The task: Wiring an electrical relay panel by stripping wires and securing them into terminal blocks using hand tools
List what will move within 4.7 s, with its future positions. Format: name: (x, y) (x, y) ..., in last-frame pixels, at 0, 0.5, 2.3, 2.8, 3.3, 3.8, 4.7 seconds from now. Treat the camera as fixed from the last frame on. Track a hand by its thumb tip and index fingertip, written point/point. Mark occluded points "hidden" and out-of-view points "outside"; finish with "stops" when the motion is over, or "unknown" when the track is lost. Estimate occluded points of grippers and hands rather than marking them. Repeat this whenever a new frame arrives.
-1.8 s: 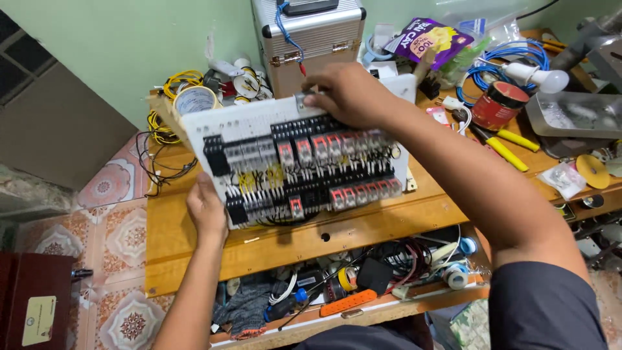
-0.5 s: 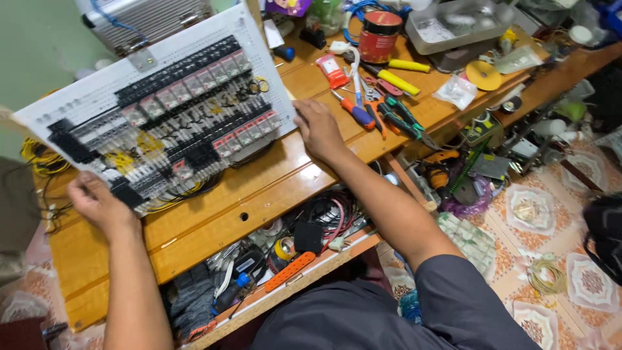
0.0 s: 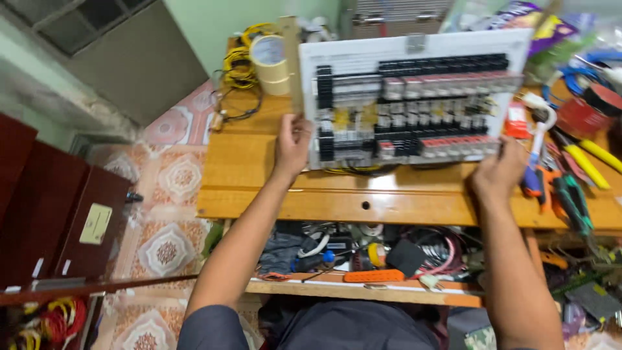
white relay panel: (410, 100) (429, 98) (403, 105) stops
thin black wire: (238, 100) (246, 102) (506, 284) (426, 258) (391, 212) (343, 214) (363, 196)
left hand: (309, 124)/(304, 119) (221, 95)/(228, 93) unknown
right hand: (496, 155)/(498, 138) (495, 153)/(497, 140) (600, 293)/(601, 301) outside outside outside outside/(467, 333)

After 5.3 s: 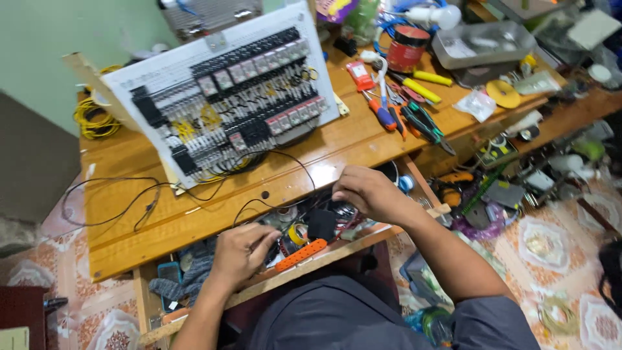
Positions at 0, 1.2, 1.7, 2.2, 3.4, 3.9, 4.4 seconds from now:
thin black wire: (155, 185) (141, 183) (157, 183) (158, 182) (145, 185) stops
green-handled pliers: (426, 126) (426, 126) (416, 118) (462, 88) (420, 94) stops
orange-handled cutters: (398, 115) (398, 115) (398, 115) (398, 115) (393, 109) (424, 88) (325, 148)
left hand: (278, 235)/(279, 234) (231, 176)/(237, 180) (245, 179)/(250, 182) (247, 180)/(249, 183) (245, 183)/(250, 181) (228, 180)/(236, 179) (217, 177)/(223, 175)
right hand: (332, 194)/(338, 196) (400, 136)/(407, 123) (416, 132)/(420, 117) (476, 90)/(468, 80) (387, 128)/(397, 103) (435, 99)/(420, 79) (309, 161)/(305, 150)

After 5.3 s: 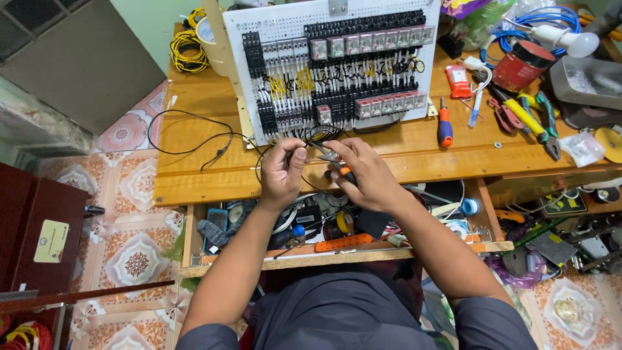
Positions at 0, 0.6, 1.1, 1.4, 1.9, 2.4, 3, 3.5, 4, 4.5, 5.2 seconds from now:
thin black wire: (229, 134) (231, 133) (234, 132) (234, 131) (235, 131) (233, 132) (231, 133) (230, 131) (196, 138) (202, 133) (203, 131)
orange-handled cutters: (336, 162) (335, 164) (335, 165) (336, 167) (336, 167) (338, 167) (329, 170) (347, 147) (221, 114) (162, 26) (183, 81)
left hand: (301, 146)/(307, 147) (319, 157)/(321, 157) (316, 156)/(321, 158) (316, 156)/(320, 160) (317, 156)/(318, 157) (334, 168)/(319, 167) (327, 165)/(302, 171) (259, 133)/(274, 140) (204, 158)/(215, 164) (155, 164)/(172, 169) (163, 165)/(172, 152)
right hand: (333, 177)/(326, 144) (334, 175)/(328, 146) (337, 179)/(326, 144) (337, 178)/(326, 145) (341, 177)/(329, 145) (344, 181)/(330, 147) (326, 196)/(315, 153) (337, 173)/(328, 151) (201, 147)/(201, 114) (173, 52)/(155, 14) (185, 100)/(176, 90)

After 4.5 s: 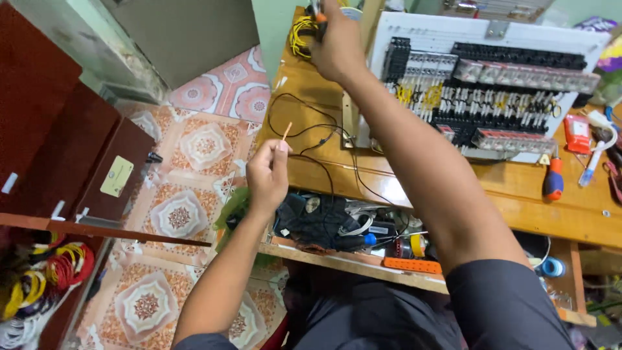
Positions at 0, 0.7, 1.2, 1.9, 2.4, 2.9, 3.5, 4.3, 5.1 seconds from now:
thin black wire: (330, 126) (329, 124) (338, 130) (358, 133) (362, 133) stops
orange-handled cutters: (318, 14) (330, 73) (425, 170) (437, 174) (434, 175) (434, 178) (434, 176) (433, 184) (437, 181)
left hand: (281, 145)/(289, 152) (284, 146)/(293, 137) (382, 147)/(376, 127) (417, 158)/(420, 149) (426, 165)/(429, 161) (430, 166)/(426, 164) (432, 172)/(434, 172) (426, 171)/(398, 173) (436, 177)/(419, 166)
right hand: (316, 40)/(317, 1) (326, 91)/(319, 79) (418, 182)/(415, 152) (433, 185)/(438, 157) (431, 184)/(441, 149) (431, 183)/(436, 159) (432, 187)/(438, 161) (424, 202)/(424, 177) (427, 189)/(433, 164)

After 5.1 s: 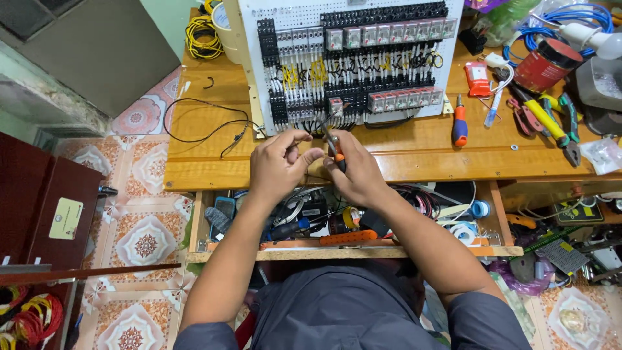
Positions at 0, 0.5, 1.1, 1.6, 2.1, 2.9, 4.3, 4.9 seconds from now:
thin black wire: (246, 121) (245, 121) (217, 126) (158, 144) (173, 145) (177, 136) (220, 157) (244, 112)
orange-handled cutters: (335, 152) (331, 157) (246, 151) (149, 85) (170, 111) (196, 107) (204, 104) (314, 140)
left hand: (322, 148)/(308, 141) (327, 149)/(308, 131) (247, 143)/(212, 137) (146, 155)/(124, 163) (166, 152)/(156, 142) (153, 149)/(149, 123) (199, 73)/(191, 67) (138, 92)/(118, 65)
right hand: (329, 162)/(327, 137) (324, 169)/(322, 147) (251, 167)/(244, 137) (180, 112)/(167, 86) (188, 112)/(184, 111) (200, 107)/(193, 113) (198, 117)/(194, 114) (313, 157)/(308, 148)

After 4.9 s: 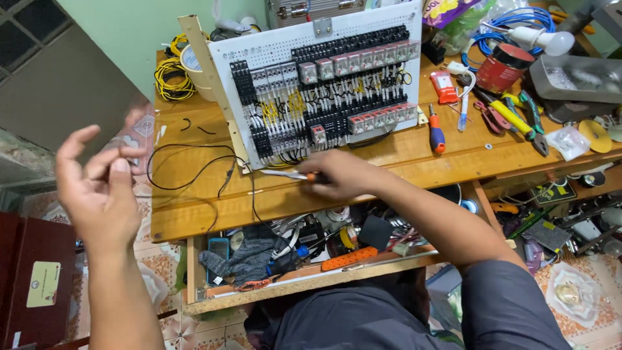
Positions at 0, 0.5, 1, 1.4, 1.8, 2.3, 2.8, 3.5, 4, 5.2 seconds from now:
thin black wire: (231, 157) (254, 183) (242, 158) (243, 158) (243, 158) (244, 160) (242, 159) (245, 161) (245, 162) (246, 168)
orange-handled cutters: (306, 176) (350, 181) (361, 179) stops
left hand: (119, 156)/(95, 133) (251, 175)/(243, 138) (309, 192)/(311, 161) (331, 202)/(335, 173) (318, 207)/(324, 209) (315, 221)/(314, 217) (302, 221)/(299, 219) (313, 225)/(313, 224) (310, 217)/(306, 216) (323, 202)/(325, 202)
right hand: (305, 188)/(298, 179) (346, 195)/(343, 168) (359, 178)/(363, 155) (340, 197)/(341, 191) (346, 201)/(344, 199) (343, 206)/(343, 206) (342, 212)/(340, 209) (346, 207)/(347, 205) (348, 203)/(349, 201) (358, 179)/(367, 203)

